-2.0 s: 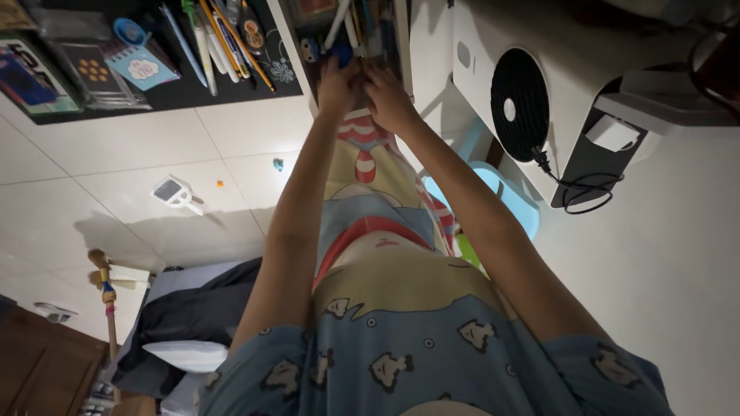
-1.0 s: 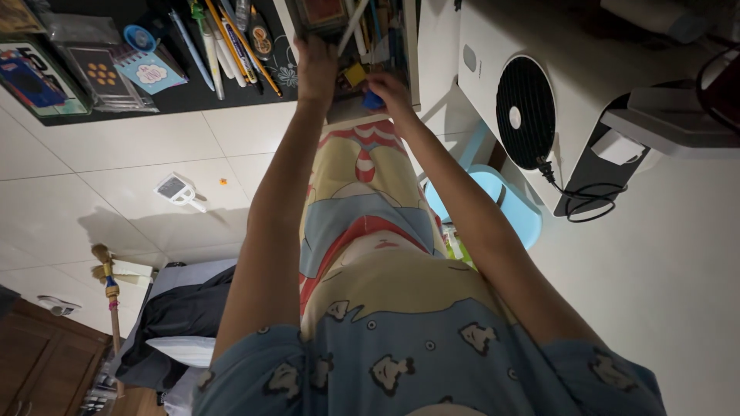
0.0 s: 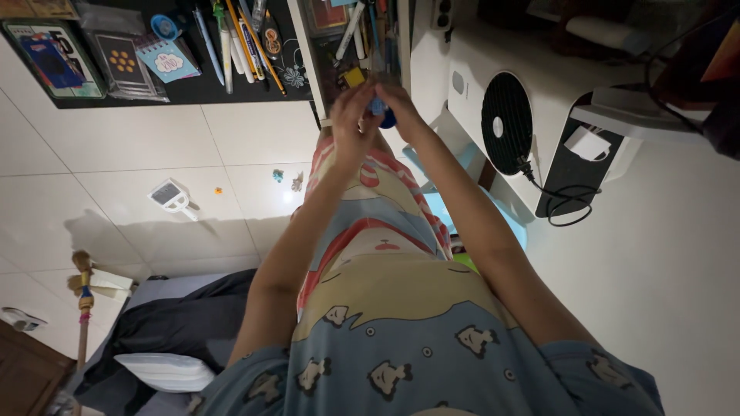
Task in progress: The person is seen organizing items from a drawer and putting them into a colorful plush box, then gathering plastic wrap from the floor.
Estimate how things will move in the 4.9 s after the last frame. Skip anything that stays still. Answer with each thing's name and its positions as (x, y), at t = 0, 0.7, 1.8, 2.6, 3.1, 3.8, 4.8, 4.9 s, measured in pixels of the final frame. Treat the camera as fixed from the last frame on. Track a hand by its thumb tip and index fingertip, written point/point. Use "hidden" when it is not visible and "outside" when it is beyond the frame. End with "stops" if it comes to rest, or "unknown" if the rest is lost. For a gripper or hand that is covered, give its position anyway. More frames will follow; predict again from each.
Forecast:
blue plastic bottle cap: (387, 118) (389, 114) (481, 299) outside outside outside outside outside
blue and white block penguin toy: (376, 106) (380, 100) (441, 286) outside outside outside outside outside
left hand: (379, 115)/(372, 87) (352, 83)/(341, 59) (429, 285)/(421, 262) outside outside outside outside outside
right hand: (382, 83)/(368, 87) (377, 96)/(376, 83) (465, 295)/(448, 236) outside outside outside outside outside

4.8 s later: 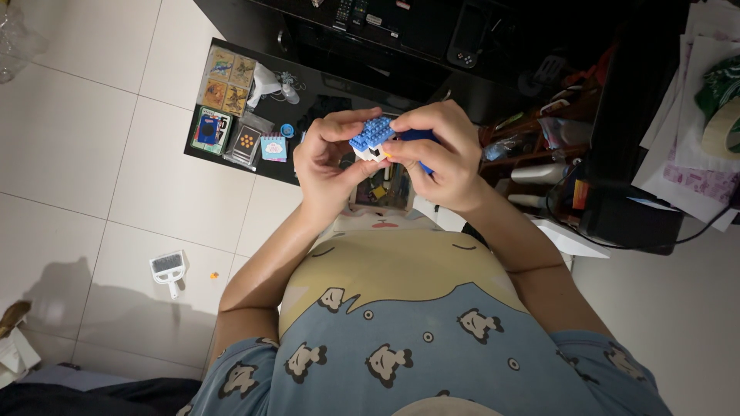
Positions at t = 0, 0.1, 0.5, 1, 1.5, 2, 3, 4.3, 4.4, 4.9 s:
blue plastic bottle cap: (419, 142) (419, 142) (424, 139) (429, 142) (433, 151) (419, 148) (359, 244) outside outside outside
blue and white block penguin toy: (372, 139) (373, 138) (372, 134) (385, 136) (389, 148) (343, 143) hidden outside outside outside
left hand: (386, 160)/(358, 133) (385, 159)/(359, 131) (373, 155)/(360, 114) (381, 154)/(375, 122) (383, 170)/(378, 131) (331, 143)/(343, 120) (359, 233)/(366, 234) outside outside outside
right hand: (383, 151)/(386, 146) (380, 152)/(385, 145) (392, 160)/(398, 109) (391, 157)/(398, 119) (398, 161)/(404, 128) (426, 133)/(403, 114) (353, 257)/(370, 239) outside outside outside

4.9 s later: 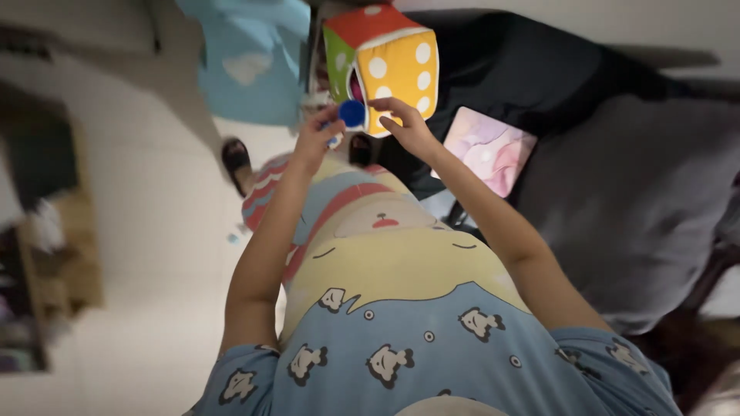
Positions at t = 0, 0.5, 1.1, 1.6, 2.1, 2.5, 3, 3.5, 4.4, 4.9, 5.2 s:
blue and white block penguin toy: (333, 139) (343, 131) hidden hidden (361, 143) (365, 183) (204, 312) (38, 384) outside (11, 325) (60, 288)
left hand: (342, 122)/(343, 109) (356, 125)/(343, 114) (370, 120)/(366, 105) (362, 119)/(354, 111) (367, 150)/(361, 128) (376, 200)/(346, 180) (220, 334)/(179, 341) (49, 404)/outside outside (18, 323)/(19, 319) (50, 294)/(50, 298)
right hand: (381, 119)/(369, 104) (379, 127)/(364, 118) (389, 123)/(369, 114) (390, 125)/(370, 115) (389, 149)/(381, 128) (372, 192)/(386, 177) (214, 322)/(187, 336) (48, 398)/outside outside outside (66, 275)/(52, 277)

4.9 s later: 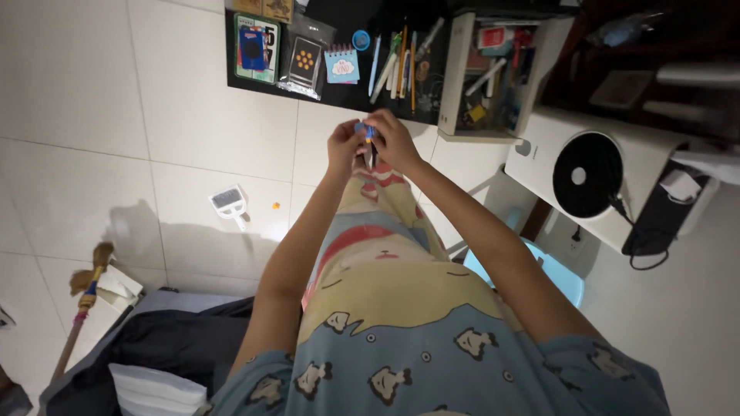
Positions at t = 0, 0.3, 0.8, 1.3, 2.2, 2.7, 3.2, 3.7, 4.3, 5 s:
blue and white block penguin toy: (367, 132) (353, 111) (354, 105) (364, 99) stops
bunch of white, black and light blue pens: (486, 77) (486, 77) (486, 77) (486, 77) (486, 77) (499, 85) (488, 88) (482, 98) (489, 107) (481, 97)
left hand: (363, 130)/(359, 119) (355, 110)/(346, 102) (354, 113)/(340, 98) (442, 121)/(447, 111) (491, 90)/(488, 72) (486, 94)/(482, 69) (492, 86)/(484, 91) (485, 98)/(479, 100) (487, 123)/(484, 117) (483, 100)/(480, 98)
right hand: (373, 134)/(365, 120) (368, 120)/(366, 105) (374, 126)/(367, 108) (447, 127)/(449, 101) (502, 116)/(504, 103) (504, 119)/(506, 106) (492, 109)/(498, 89) (503, 110)/(495, 106) (515, 102)/(502, 96) (476, 117)/(482, 109)

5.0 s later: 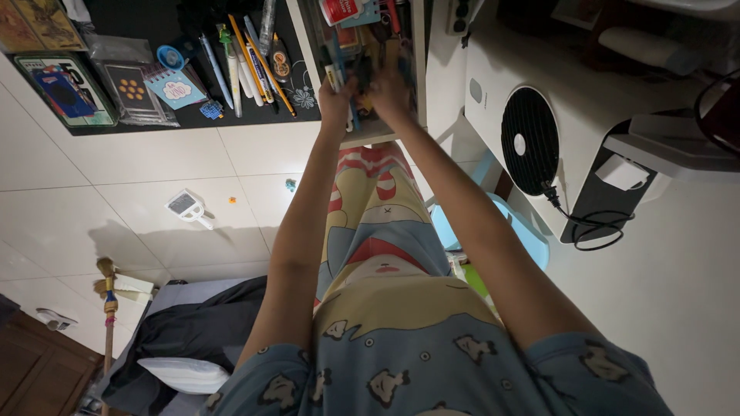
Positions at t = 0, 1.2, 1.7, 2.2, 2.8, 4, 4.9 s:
bunch of white, black and light blue pens: (339, 83) (272, 110) (244, 83) (242, 79) (228, 77) (248, 66) (248, 66)
left hand: (354, 77)/(352, 72) (283, 120)/(279, 118) (242, 101)/(233, 84) (247, 85)/(229, 80) (224, 94)/(201, 69) (375, 116)/(375, 103) (370, 88)/(362, 74)
right hand: (368, 89)/(375, 73) (312, 139)/(307, 121) (289, 113)/(294, 94) (272, 110)/(276, 90) (256, 112)/(248, 96) (392, 139)/(390, 123) (412, 126)/(407, 109)

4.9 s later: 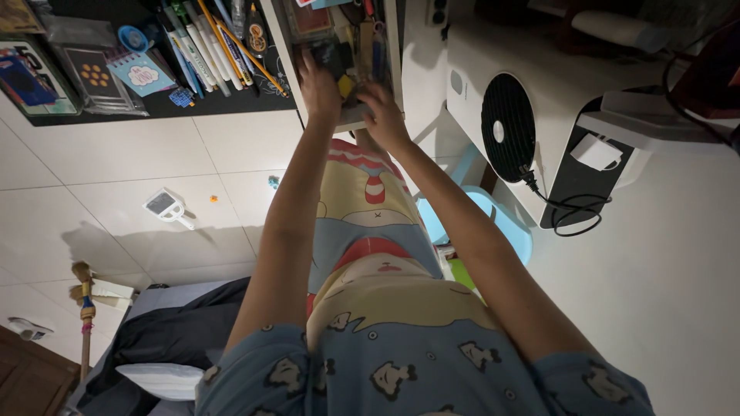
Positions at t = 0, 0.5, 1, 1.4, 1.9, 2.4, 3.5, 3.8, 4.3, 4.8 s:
left hand: (323, 75)/(313, 60) (327, 65)/(314, 43) (335, 56)/(324, 37) (333, 75)/(336, 51) (325, 61)/(322, 32) (323, 49)/(323, 42) (344, 77)/(333, 59) (347, 79)/(340, 62) (350, 69)/(348, 62) (352, 64)/(350, 50)
right hand: (365, 113)/(358, 94) (366, 109)/(362, 93) (366, 111)/(361, 93) (364, 110)/(360, 93) (363, 107)/(359, 90) (361, 104)/(358, 86) (361, 74)/(377, 49) (357, 65)/(376, 42) (360, 79)/(377, 46) (337, 102)/(335, 73)

